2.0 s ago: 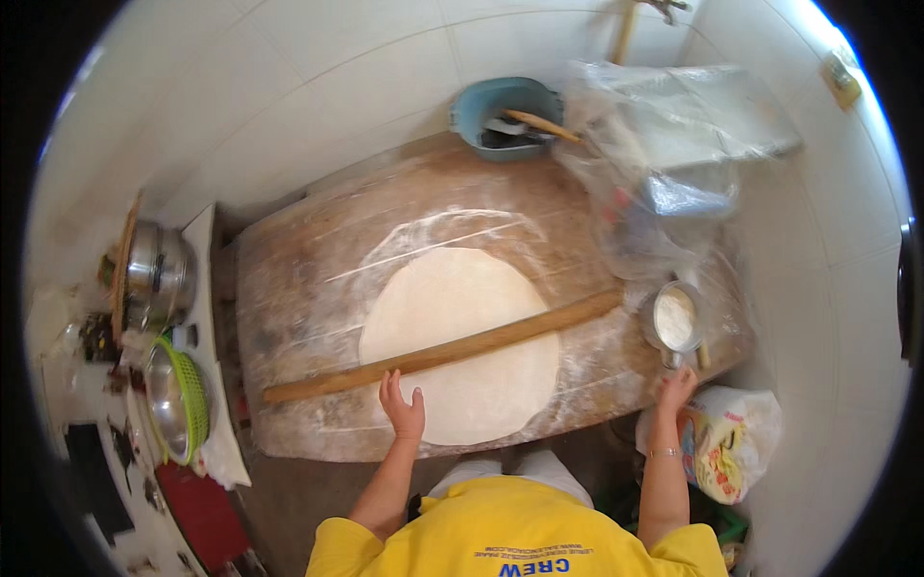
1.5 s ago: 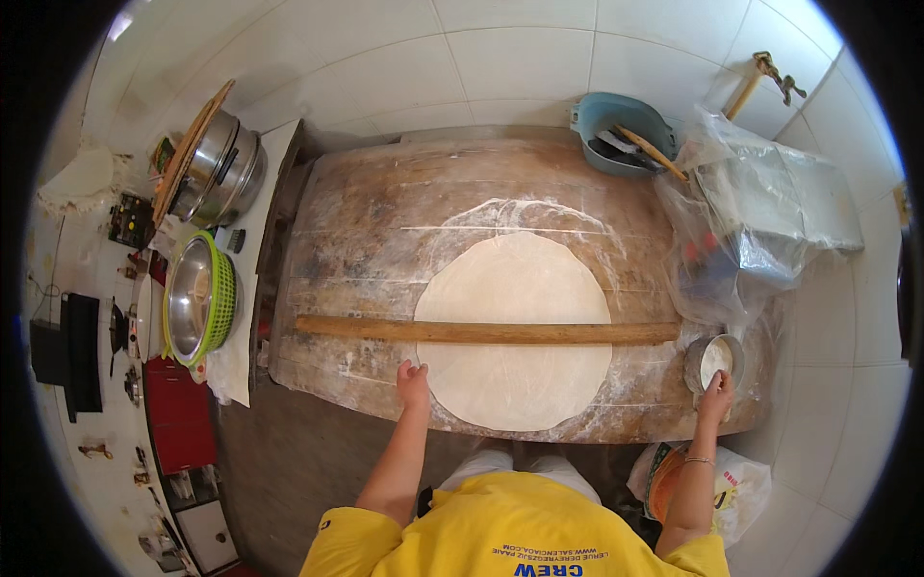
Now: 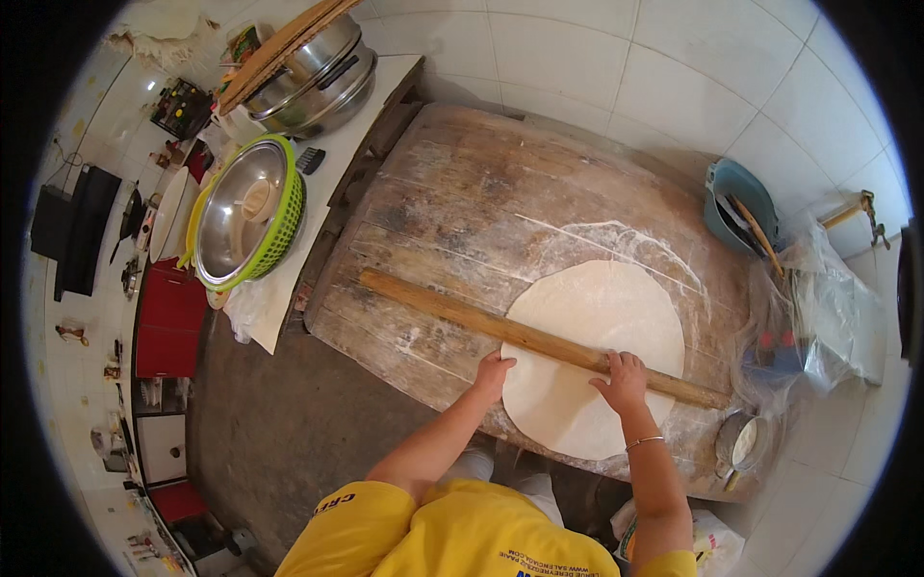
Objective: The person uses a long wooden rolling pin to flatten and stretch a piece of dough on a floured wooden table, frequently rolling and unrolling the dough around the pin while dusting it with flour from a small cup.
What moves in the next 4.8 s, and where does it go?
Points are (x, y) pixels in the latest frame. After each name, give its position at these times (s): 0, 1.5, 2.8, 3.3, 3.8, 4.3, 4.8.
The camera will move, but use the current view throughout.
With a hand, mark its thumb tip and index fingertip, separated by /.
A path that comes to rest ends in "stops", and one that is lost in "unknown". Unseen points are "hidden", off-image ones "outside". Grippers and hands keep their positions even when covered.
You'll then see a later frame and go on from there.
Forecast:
long wooden rolling pin: (556, 346) (617, 296) (621, 309) (621, 309) (606, 287) (621, 303) (606, 287)
left hand: (514, 360)/(517, 354) (532, 315)/(531, 290) (506, 357)/(501, 336) (468, 363)/(465, 343) (520, 329)/(520, 298) (476, 301)/(460, 272) (509, 324)/(505, 323)
right hand: (596, 381)/(611, 356) (662, 410)/(670, 409) (707, 312)/(705, 304) (536, 257)/(530, 254) (609, 325)/(618, 320) (624, 374)/(653, 359) (616, 371)/(633, 367)

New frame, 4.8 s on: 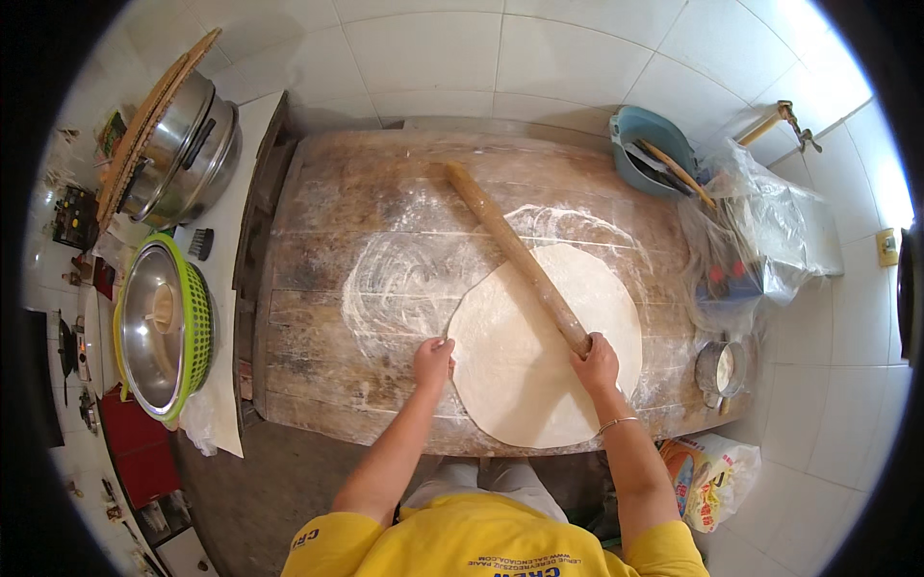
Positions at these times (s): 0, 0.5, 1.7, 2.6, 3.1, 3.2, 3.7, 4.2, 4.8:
long wooden rolling pin: (537, 278) (609, 256) (484, 267) (484, 386) (492, 369) (491, 368) (483, 369) (491, 382) (500, 354)
round sheet of dough: (544, 345) (545, 350) (483, 317) (481, 307) (484, 296) (484, 295) (484, 297) (486, 310) (487, 304)
left hand: (452, 342)/(447, 341) (530, 280)/(522, 268) (416, 368)/(415, 361) (470, 393)/(477, 397) (483, 375)/(478, 356) (476, 386)/(483, 361) (476, 381)/(484, 356) (476, 396)/(486, 372) (474, 381)/(480, 348)
right hand: (573, 352)/(589, 342) (622, 381)/(638, 369) (555, 367)/(568, 344) (504, 395)/(502, 374) (509, 367)/(516, 346) (508, 362)/(518, 338) (503, 380)/(498, 356) (497, 399)/(498, 370) (508, 381)/(516, 346)

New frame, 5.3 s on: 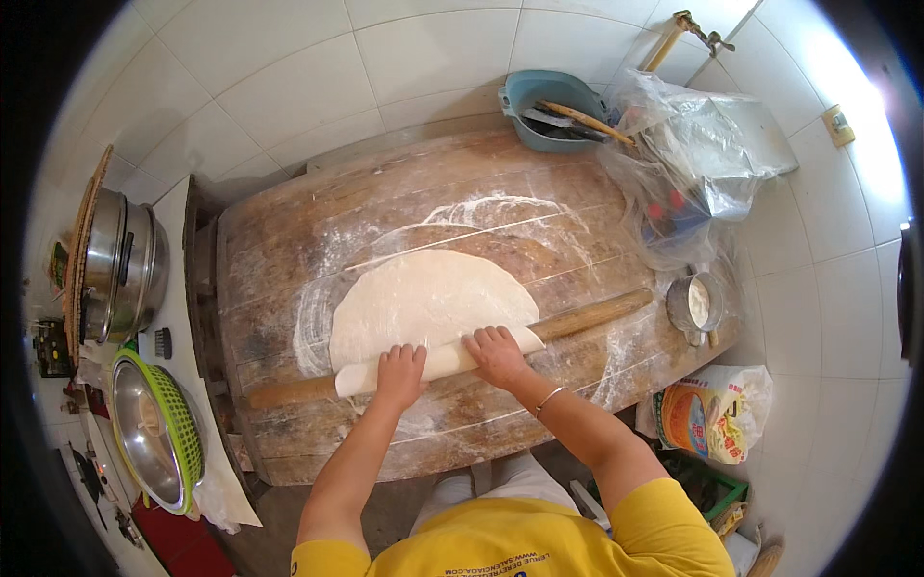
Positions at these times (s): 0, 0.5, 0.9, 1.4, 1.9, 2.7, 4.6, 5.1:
long wooden rolling pin: (450, 358) (435, 362) (434, 351) (425, 318) (440, 365) (434, 334) (438, 302) (458, 376)
round sheet of dough: (435, 317) (424, 330) (427, 327) (421, 312) (440, 360) (433, 334) (437, 302) (458, 376)
left hand: (426, 383)/(424, 351) (419, 349)/(399, 319) (433, 334)/(416, 307) (421, 341)/(404, 303) (451, 372)/(425, 355) (403, 355)/(389, 334) (422, 327)/(410, 286) (450, 387)/(426, 359)
right hand: (478, 368)/(467, 339) (456, 338)/(465, 298) (452, 330)/(464, 289) (460, 333)/(458, 290) (468, 360)/(480, 320) (483, 347)/(487, 314) (464, 321)/(467, 281) (475, 376)/(481, 329)

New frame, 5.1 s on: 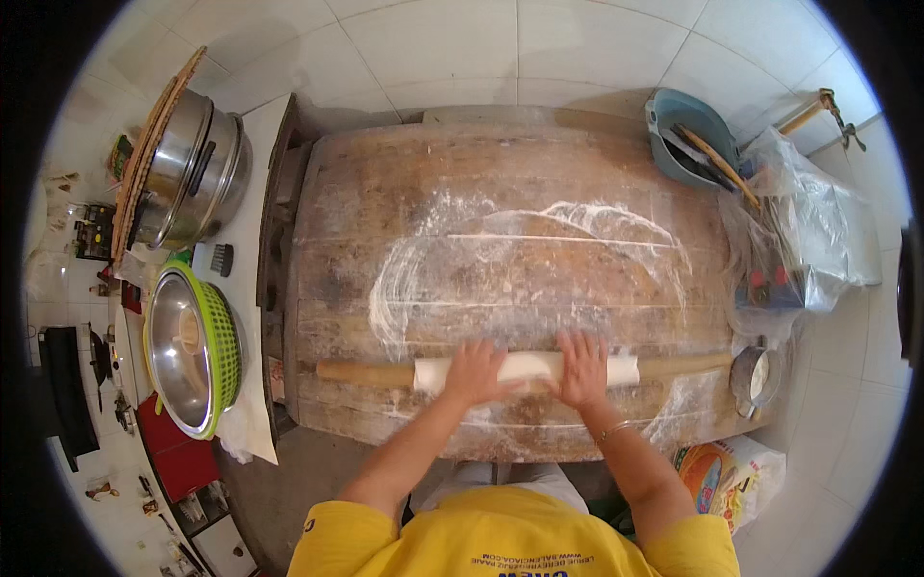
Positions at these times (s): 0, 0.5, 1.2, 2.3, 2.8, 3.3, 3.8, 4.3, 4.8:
long wooden rolling pin: (527, 372) (527, 324) (531, 278) (533, 299) (543, 229) (543, 207) (523, 374) (524, 343) (524, 330)
round sheet of dough: (527, 372) (527, 324) (529, 276) (530, 298) (539, 229) (538, 206) (520, 374) (521, 332) (523, 323)
left hand: (515, 380)/(498, 345) (508, 315)/(495, 280) (491, 299)/(486, 252) (513, 281)/(502, 263) (487, 192)/(471, 158) (493, 222)/(492, 185) (476, 393)/(471, 355) (489, 334)/(471, 298) (499, 345)/(495, 303)
right hand: (543, 378)/(565, 334) (526, 321)/(551, 285) (554, 303)/(574, 256) (531, 289)/(551, 262) (572, 208)/(603, 178) (570, 231)/(580, 196) (556, 383)/(562, 353) (542, 349)/(568, 305) (540, 352)/(557, 309)

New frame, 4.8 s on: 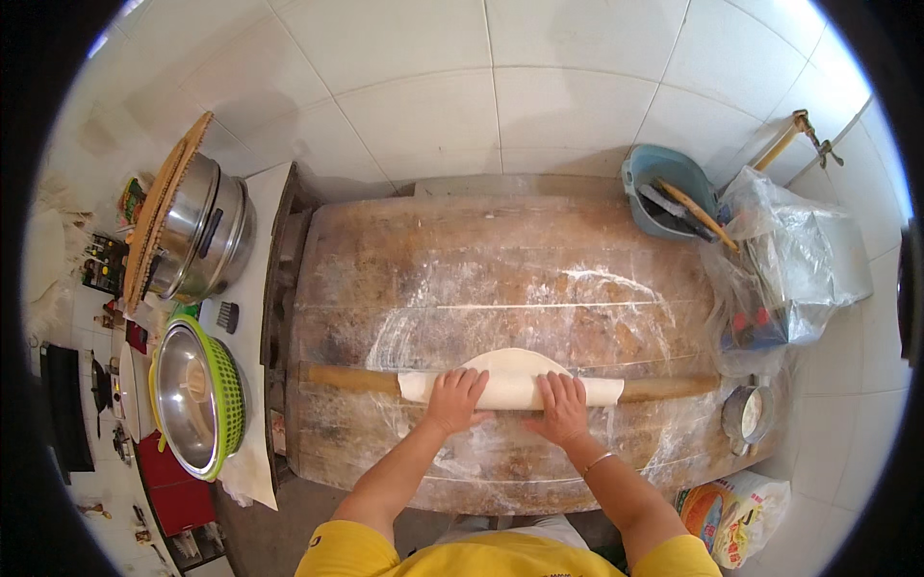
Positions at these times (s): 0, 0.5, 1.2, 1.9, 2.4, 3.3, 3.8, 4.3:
long wooden rolling pin: (513, 391) (514, 448) (514, 400) (513, 379) (515, 381) (501, 389) (501, 365) (495, 376)
round sheet of dough: (511, 385) (511, 440) (512, 400) (510, 379) (514, 381) (500, 389) (499, 365) (490, 377)
left hand: (489, 406)/(485, 367) (496, 457)/(484, 424) (506, 383)/(495, 361) (514, 360)/(508, 340) (480, 400)/(482, 364) (455, 364)/(435, 336) (459, 354)/(440, 316) (448, 395)/(443, 363)
right hand: (528, 411)/(543, 371) (526, 457)/(543, 421) (527, 379)/(543, 350) (522, 359)/(536, 332) (544, 406)/(551, 370) (526, 368)/(548, 332) (529, 352)/(554, 307) (526, 396)/(539, 359)

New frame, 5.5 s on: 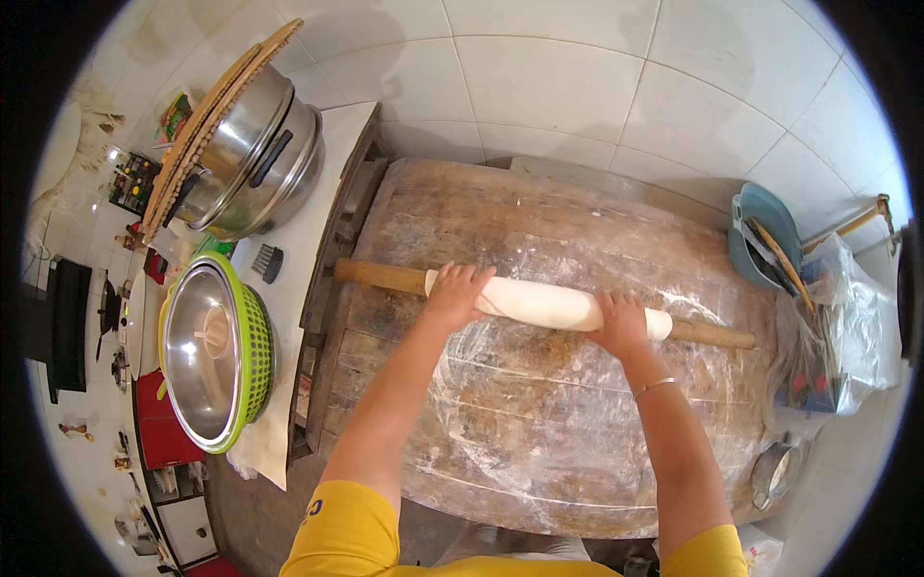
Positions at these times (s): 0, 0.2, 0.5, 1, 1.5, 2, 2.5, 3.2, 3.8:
long wooden rolling pin: (546, 304) (536, 331) (536, 421) (572, 423) (584, 409) (564, 414) (537, 475) (593, 445) (624, 389)
round sheet of dough: (546, 304) (534, 331) (535, 421) (573, 422) (584, 404) (563, 411) (535, 469) (593, 445) (622, 388)
left hand: (482, 314)/(490, 272) (467, 332)/(477, 292) (465, 426)/(473, 391) (535, 400)/(525, 362) (551, 397)/(549, 359) (518, 423)/(534, 387) (493, 480)/(508, 450) (581, 444)/(583, 412) (608, 390)/(610, 344)
right hand: (588, 337)/(600, 294) (572, 364)/(585, 327) (579, 445)/(586, 413) (611, 424)/(641, 382) (610, 415)/(643, 381) (588, 443)/(608, 412) (570, 502)/(583, 475) (621, 453)/(647, 427) (646, 419)/(680, 389)

